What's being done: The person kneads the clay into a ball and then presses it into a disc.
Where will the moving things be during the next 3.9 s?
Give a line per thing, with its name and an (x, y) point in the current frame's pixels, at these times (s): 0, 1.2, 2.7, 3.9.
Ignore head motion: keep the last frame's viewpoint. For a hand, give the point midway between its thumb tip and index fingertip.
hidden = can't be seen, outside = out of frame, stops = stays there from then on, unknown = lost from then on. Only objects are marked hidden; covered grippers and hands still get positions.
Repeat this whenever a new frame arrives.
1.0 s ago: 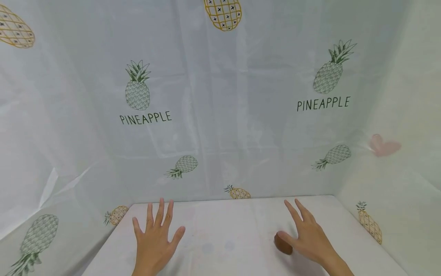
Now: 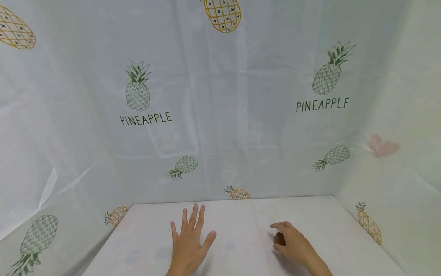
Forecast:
brown clay lump: (280, 242) (269, 218) (238, 213) (238, 224)
left hand: (209, 221) (211, 207) (210, 190) (216, 192)
right hand: (275, 241) (264, 217) (235, 212) (240, 199)

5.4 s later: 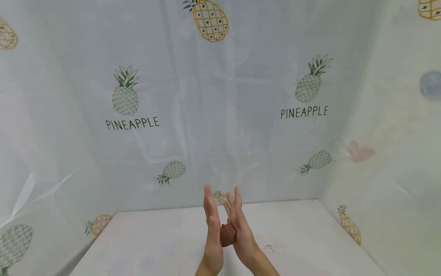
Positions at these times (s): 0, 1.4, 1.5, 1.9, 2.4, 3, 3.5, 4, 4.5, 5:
brown clay lump: (228, 235) (228, 242) (221, 243) (224, 239) (244, 240) (220, 242) (244, 240) (229, 242) (227, 241) (239, 240)
left hand: (209, 202) (213, 205) (205, 202) (209, 203) (233, 223) (200, 201) (227, 209) (212, 204) (208, 203) (223, 209)
right hand: (239, 197) (236, 199) (229, 205) (238, 203) (259, 193) (231, 205) (265, 192) (236, 202) (239, 202) (251, 195)

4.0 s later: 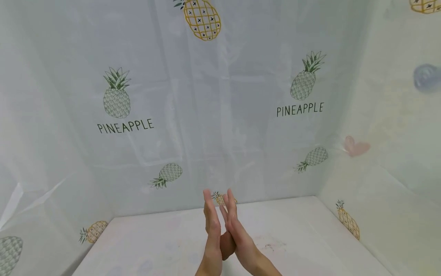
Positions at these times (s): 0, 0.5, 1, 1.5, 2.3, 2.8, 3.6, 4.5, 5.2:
brown clay lump: (227, 245) (226, 244) (238, 242) (219, 246) (239, 241) (218, 245) (244, 241) (222, 242) (226, 245)
left hand: (210, 206) (206, 205) (221, 211) (198, 203) (225, 214) (197, 203) (228, 212) (200, 203) (203, 206)
right hand: (234, 203) (237, 203) (249, 195) (225, 208) (248, 197) (228, 207) (253, 193) (233, 206) (232, 203)

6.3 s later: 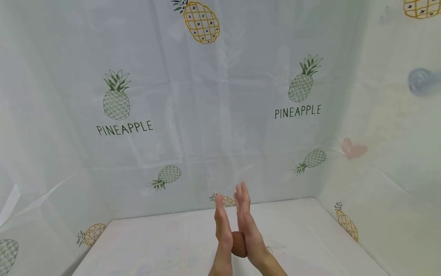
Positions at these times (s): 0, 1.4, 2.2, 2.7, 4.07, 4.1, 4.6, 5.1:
brown clay lump: (239, 244) (237, 244) (221, 244) (239, 243) (240, 242) (239, 242) (218, 247) (230, 243)
left hand: (225, 224) (222, 215) (199, 206) (222, 216) (224, 214) (223, 214) (198, 205) (212, 209)
right hand: (246, 197) (250, 196) (234, 205) (249, 196) (251, 194) (250, 194) (229, 205) (248, 198)

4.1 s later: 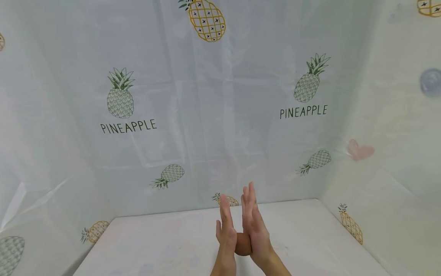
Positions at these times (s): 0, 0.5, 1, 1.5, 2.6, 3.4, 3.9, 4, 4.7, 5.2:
brown clay lump: (243, 244) (222, 249) (235, 245) (249, 245) (235, 239) (234, 241) (216, 244) (214, 244) (233, 243) (220, 245)
left hand: (227, 215) (202, 206) (216, 210) (235, 216) (217, 209) (218, 212) (192, 204) (190, 203) (216, 210) (201, 204)
right hand: (255, 196) (233, 207) (253, 199) (268, 192) (256, 196) (244, 199) (227, 208) (226, 208) (242, 200) (229, 206)

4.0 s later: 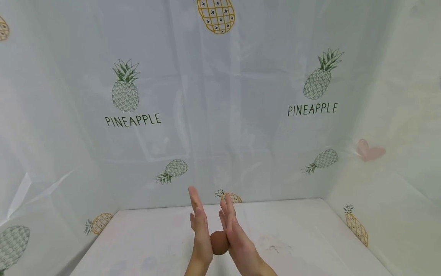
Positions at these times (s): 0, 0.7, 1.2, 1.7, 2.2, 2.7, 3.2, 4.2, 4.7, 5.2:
brown clay lump: (219, 243) (239, 243) (225, 245) (243, 241) (234, 242) (228, 242) (245, 242) (243, 243) (240, 244) (224, 243)
left hand: (195, 201) (222, 209) (205, 202) (228, 210) (217, 206) (208, 203) (230, 212) (227, 210) (225, 209) (205, 202)
right hand: (232, 207) (248, 199) (235, 205) (261, 195) (244, 201) (242, 203) (264, 195) (261, 198) (247, 199) (239, 203)

